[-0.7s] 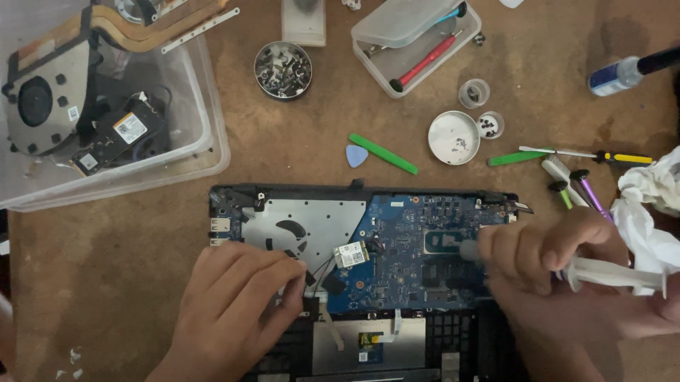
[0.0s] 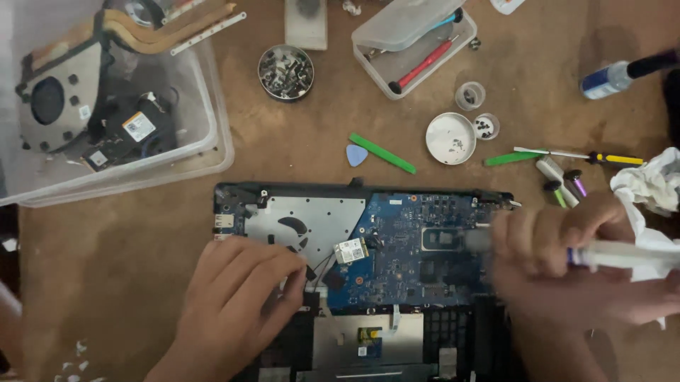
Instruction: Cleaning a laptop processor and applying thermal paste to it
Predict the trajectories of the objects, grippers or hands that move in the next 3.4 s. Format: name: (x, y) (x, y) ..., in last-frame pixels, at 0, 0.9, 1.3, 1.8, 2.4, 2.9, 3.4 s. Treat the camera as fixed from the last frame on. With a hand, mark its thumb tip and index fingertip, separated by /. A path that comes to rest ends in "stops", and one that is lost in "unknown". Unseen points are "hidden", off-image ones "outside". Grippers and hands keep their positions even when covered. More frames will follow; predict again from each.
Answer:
thermal paste syringe: (579, 256) (579, 308) (572, 326) (564, 327) (595, 348) (565, 357) (668, 157)
left hand: (301, 267)/(299, 264) outside outside outside outside outside (212, 247)/(205, 267)
right hand: outside/(576, 247) outside/(654, 275) outside/(647, 297) outside/(641, 313) outside outside/(623, 327) (653, 169)/outside

